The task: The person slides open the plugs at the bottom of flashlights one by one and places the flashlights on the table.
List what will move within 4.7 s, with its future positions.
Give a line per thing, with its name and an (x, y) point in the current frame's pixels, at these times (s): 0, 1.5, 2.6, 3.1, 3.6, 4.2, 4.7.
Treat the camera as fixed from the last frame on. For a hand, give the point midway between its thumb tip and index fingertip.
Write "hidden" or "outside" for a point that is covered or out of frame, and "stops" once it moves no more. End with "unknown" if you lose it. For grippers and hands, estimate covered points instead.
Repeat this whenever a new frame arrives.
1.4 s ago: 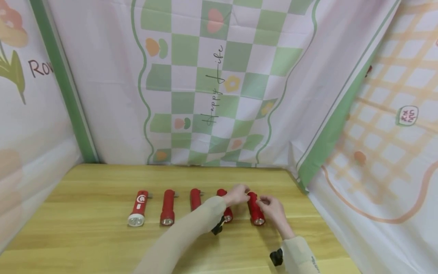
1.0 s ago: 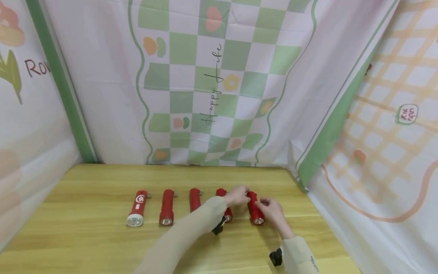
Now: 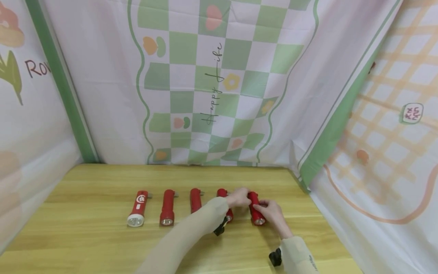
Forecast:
red flashlight: (256, 209) (251, 201) (244, 202) (242, 202) (239, 202) (235, 204) (231, 206)
left hand: (260, 199) (254, 188) (242, 187) (240, 188) (236, 188) (231, 189) (229, 190)
right hand: (265, 204) (260, 197) (252, 197) (251, 198) (247, 197) (242, 199) (239, 200)

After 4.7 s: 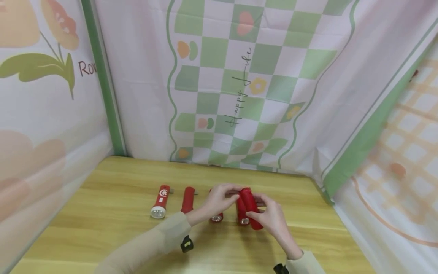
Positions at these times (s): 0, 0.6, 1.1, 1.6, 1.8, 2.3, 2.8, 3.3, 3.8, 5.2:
right hand: (258, 204) (256, 205) (254, 205) (253, 205) stops

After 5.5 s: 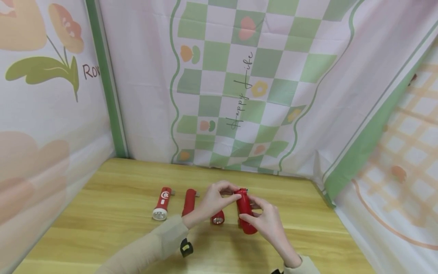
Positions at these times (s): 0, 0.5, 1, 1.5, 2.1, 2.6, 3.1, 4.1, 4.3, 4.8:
red flashlight: (246, 211) (246, 211) (244, 212) (243, 212) (244, 213) (247, 211) (251, 210) (256, 207) (257, 207) (262, 208)
left hand: (250, 194) (250, 194) (250, 194) (250, 194) (250, 194) (254, 192) (258, 190) (264, 186) (266, 187) (270, 189)
right hand: (253, 205) (252, 204) (251, 205) (250, 206) (250, 207) (253, 205) (257, 204) (264, 201) (265, 201) (269, 202)

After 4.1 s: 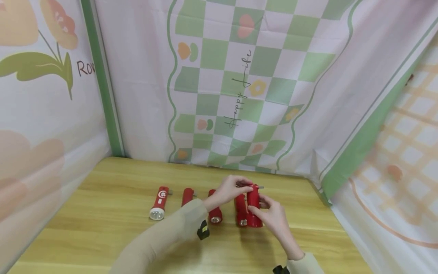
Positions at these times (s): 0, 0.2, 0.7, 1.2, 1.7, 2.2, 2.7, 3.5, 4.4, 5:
red flashlight: (254, 206) (255, 206) (259, 207) (262, 206) (263, 207) (265, 207) (265, 207) (267, 210) stops
left hand: (262, 186) (264, 186) (267, 188) (270, 189) (272, 191) (271, 191) (271, 193) (266, 196) (267, 199) (268, 201)
right hand: (262, 200) (263, 201) (267, 201) (269, 201) (271, 202) (272, 202) (273, 203) (275, 205) stops

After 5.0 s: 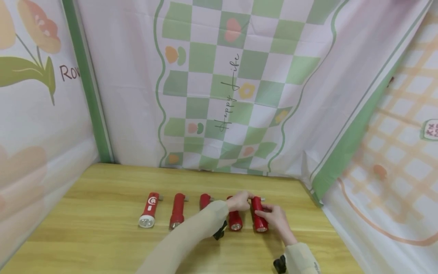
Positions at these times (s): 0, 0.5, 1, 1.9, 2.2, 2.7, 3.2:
left hand: (260, 203) (260, 204) (262, 205) (256, 199) (249, 196) (239, 196) unknown

